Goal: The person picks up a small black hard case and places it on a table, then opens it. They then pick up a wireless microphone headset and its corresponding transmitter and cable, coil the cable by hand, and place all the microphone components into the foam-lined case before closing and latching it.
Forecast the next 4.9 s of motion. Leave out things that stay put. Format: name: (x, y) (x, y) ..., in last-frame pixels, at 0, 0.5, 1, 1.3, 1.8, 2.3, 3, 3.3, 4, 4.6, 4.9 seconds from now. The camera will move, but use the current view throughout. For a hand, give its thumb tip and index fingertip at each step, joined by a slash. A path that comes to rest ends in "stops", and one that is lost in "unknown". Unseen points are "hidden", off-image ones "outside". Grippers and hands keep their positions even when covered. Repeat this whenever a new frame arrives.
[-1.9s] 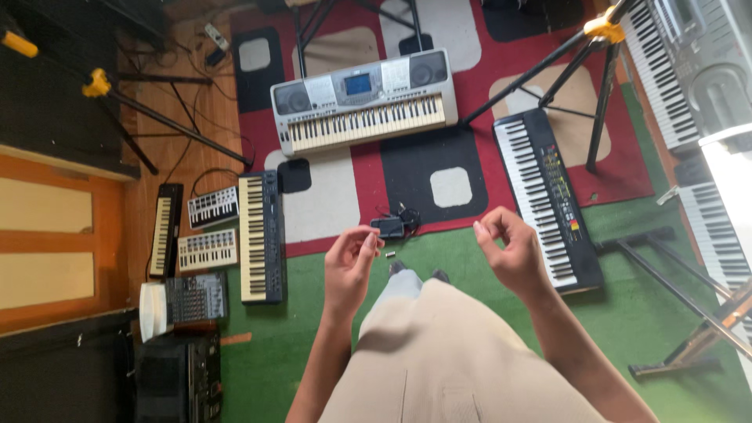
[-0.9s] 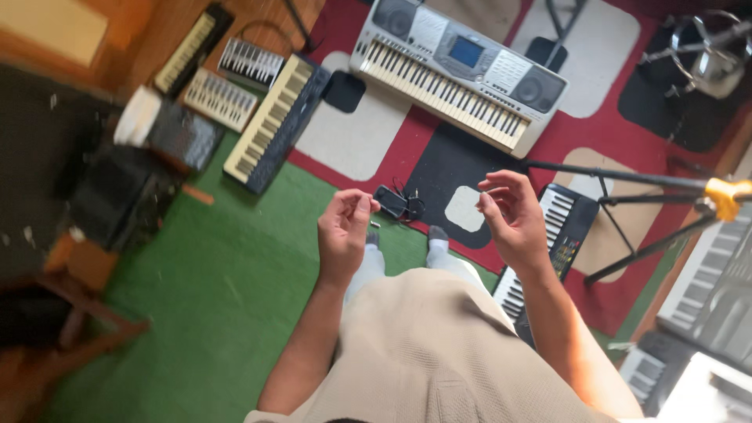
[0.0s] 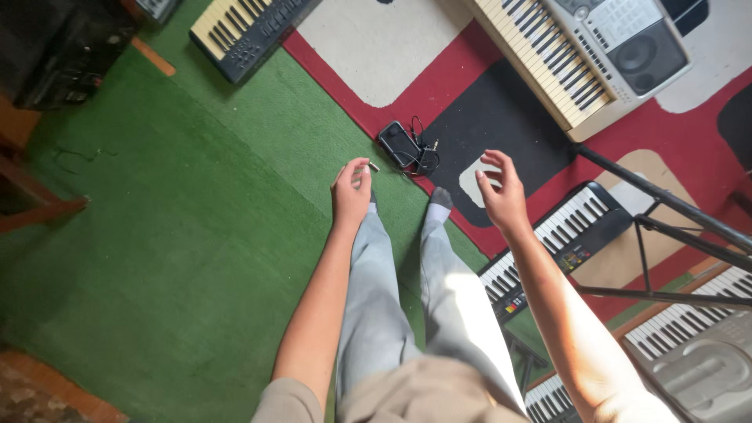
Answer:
black hard-case receiver: (398, 145) (398, 145) (398, 145) (398, 145) (398, 145) (418, 153) (416, 155) (413, 168) outside outside outside
black bodypack transmitter: (429, 160) (429, 160) (429, 160) (429, 160) (442, 162) (431, 154) (424, 161) (421, 179) outside hidden hidden
headset microphone: hidden (414, 144) (414, 144) (414, 144) (414, 144) (412, 154) (402, 160) (396, 175) outside hidden hidden
black audio cable: (419, 139) (419, 139) (419, 139) (419, 139) (419, 139) (428, 141) (416, 141) (415, 154) outside outside outside
small battery: (374, 166) (374, 166) (374, 166) (374, 166) (400, 172) (400, 169) hidden hidden hidden hidden hidden
left hand: (368, 171)/(367, 163) (374, 182)/(373, 178) (382, 192)/(377, 193) (389, 201)/(372, 193) (392, 199)/(388, 192) (395, 188)/(388, 190) (399, 184)/(394, 180) (394, 198)/(389, 192) (411, 308)/(418, 288) outside outside
right hand: (478, 175)/(488, 155) (449, 175)/(457, 159) (448, 181)/(461, 166) (442, 190)/(465, 173) (436, 186)/(454, 173) (422, 176)/(438, 164) (414, 178)/(427, 172) (417, 191)/(423, 182) (494, 324)/(494, 293) outside outside

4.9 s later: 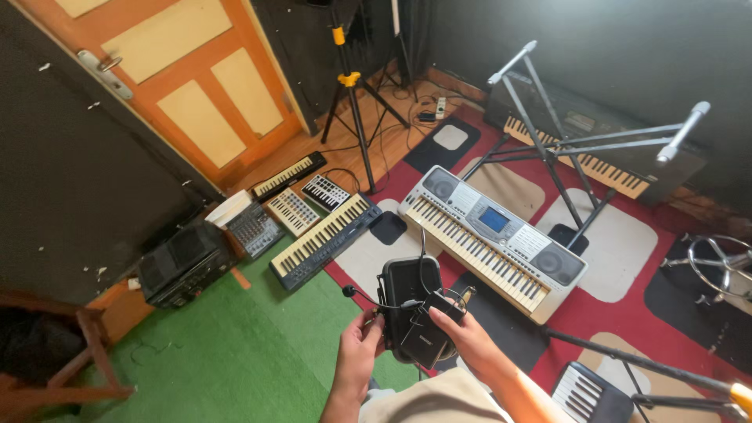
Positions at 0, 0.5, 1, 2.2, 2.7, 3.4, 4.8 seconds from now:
black hard-case receiver: (411, 296) (311, 348) (192, 404) (79, 378) (91, 352) (3, 419) outside
black bodypack transmitter: (431, 329) (314, 414) outside (69, 373) (79, 330) outside outside
headset microphone: (374, 303) (273, 367) outside outside (102, 411) outside outside
black audio cable: (423, 273) (322, 321) (211, 385) (54, 356) (69, 337) outside outside
left hand: (379, 317)/(386, 309) (298, 367)/(305, 352) outside/(195, 408) outside/(133, 419) (138, 398)/(142, 389) outside outside
right hand: (436, 309)/(427, 308) (358, 352)/(352, 343) (257, 394)/(255, 368) (150, 334)/(146, 338) (160, 310)/(160, 319) (74, 369)/(81, 369) outside

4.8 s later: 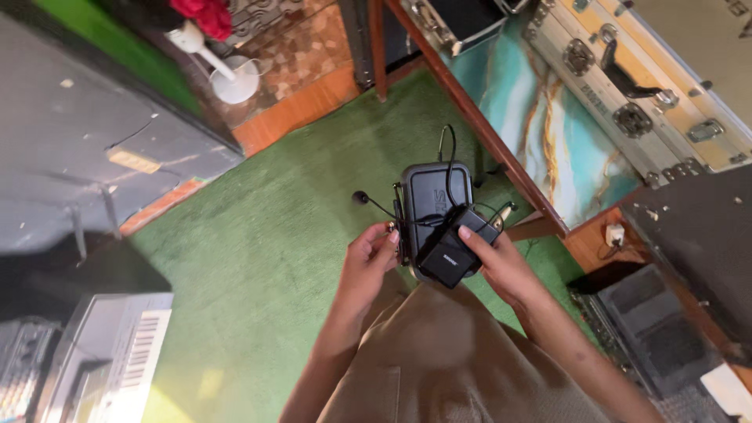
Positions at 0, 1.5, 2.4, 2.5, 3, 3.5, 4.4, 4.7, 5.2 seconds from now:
black hard-case receiver: (436, 211) outside outside outside outside outside stops
black bodypack transmitter: (457, 247) outside outside outside (506, 2) (510, 6) (509, 6) outside outside
headset microphone: (390, 215) outside outside outside outside outside outside outside outside
black audio cable: (450, 179) outside outside outside outside outside outside outside outside
small battery: (390, 227) outside outside outside (471, 1) (467, 3) outside hidden hidden
left hand: (394, 239)/(399, 233) outside outside outside (475, 2)/(473, 8) (471, 7)/(470, 8) outside outside outside
right hand: (466, 231)/(454, 225) outside outside outside outside outside/(525, 3) (522, 11)/(519, 17) outside outside

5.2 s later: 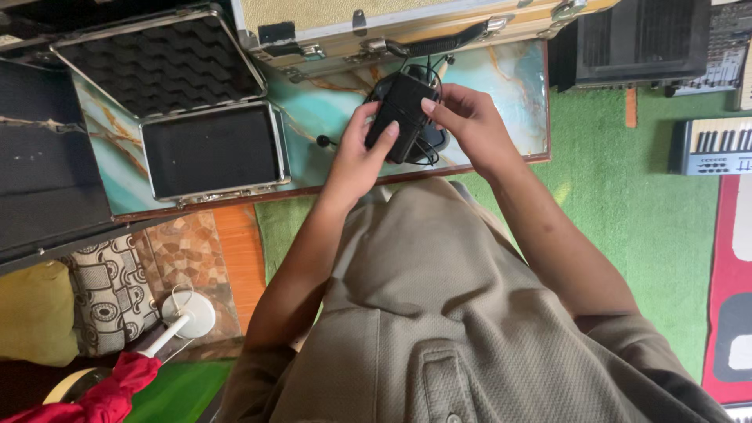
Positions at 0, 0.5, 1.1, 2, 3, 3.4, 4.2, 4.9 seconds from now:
black bodypack transmitter: (401, 115) (391, 102) (381, 107) (373, 90) (353, 66) (370, 80) (384, 96) (378, 113)
headset microphone: (334, 142) (364, 132) (404, 119) (394, 120) (367, 114) (398, 139) (429, 151) (449, 133)
black audio cable: (432, 82) (425, 66) (422, 85) (421, 89) (419, 91) (431, 98) (460, 103) (499, 91)
left hand: (395, 124)/(388, 105) (363, 107)/(375, 89) (359, 101)/(381, 92) (348, 80)/(372, 69) (333, 56)/(351, 70) (351, 70)/(367, 58) (371, 77)/(390, 63) (371, 92)/(395, 102)
right hand: (425, 103)/(422, 104) (438, 86)/(409, 72) (398, 151)/(410, 82) (416, 133)/(418, 131) (470, 99)/(461, 105) (473, 94)/(488, 112) (466, 96)/(494, 95) (561, 64)/(562, 65)

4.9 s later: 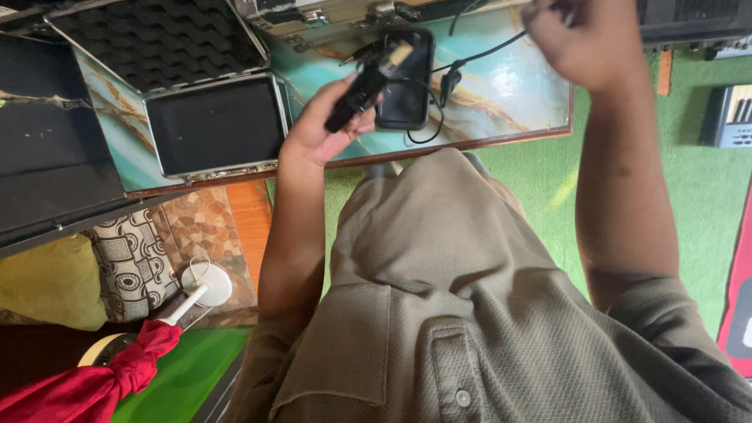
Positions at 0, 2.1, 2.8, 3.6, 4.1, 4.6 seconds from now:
black bodypack transmitter: (358, 96) (365, 89) (368, 99) (371, 84) (376, 77) (376, 77)
headset microphone: (439, 108) (501, 95) (475, 100) (472, 107) (463, 116) (458, 90)
black audio cable: (482, 54) (481, 51) (477, 53) (479, 61) (474, 63) (466, 63)
left hand: (347, 75)/(375, 83) (344, 76)/(349, 101) (366, 100)/(359, 108) (424, 98)/(420, 72) (412, 85)/(408, 73) (402, 69)/(399, 69)
right hand: (540, 12)/(541, 13) outside (552, 7)/(561, 16) (545, 15)/(553, 19) (518, 31)/(539, 42) (505, 55)/(504, 50)

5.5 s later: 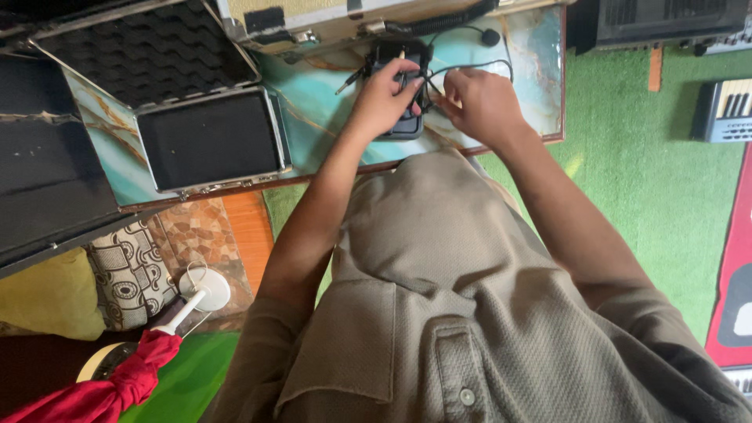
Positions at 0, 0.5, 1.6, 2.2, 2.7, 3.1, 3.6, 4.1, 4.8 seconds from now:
black hard-case receiver: (399, 90) (399, 90) (399, 90) (399, 90) (399, 90) (439, 94) (430, 93) (430, 90) (438, 87)
black bodypack transmitter: (382, 82) (382, 82) (382, 82) (382, 82) (395, 92) (391, 101) (386, 97) (388, 91) (395, 83)
headset microphone: (458, 31) (450, 28) (506, 88) stops
black audio cable: (444, 73) (441, 93) (542, 83) (617, 44) (641, 70) (623, 73) (621, 85) (658, 110) (740, 90)
left hand: (418, 86)/(416, 72) (424, 105)/(433, 74) (425, 92)/(433, 73) (426, 102)/(430, 84) (423, 105)/(426, 82) (455, 117)/(429, 75) (449, 100)/(427, 60) (443, 102)/(428, 58) (466, 97)/(447, 71)
right hand: (436, 100)/(453, 95) (451, 101)/(457, 101) (560, 131)/(558, 118) (713, 51)/(682, 54) outside outside/(748, 11) outside/(727, 2) outside outside

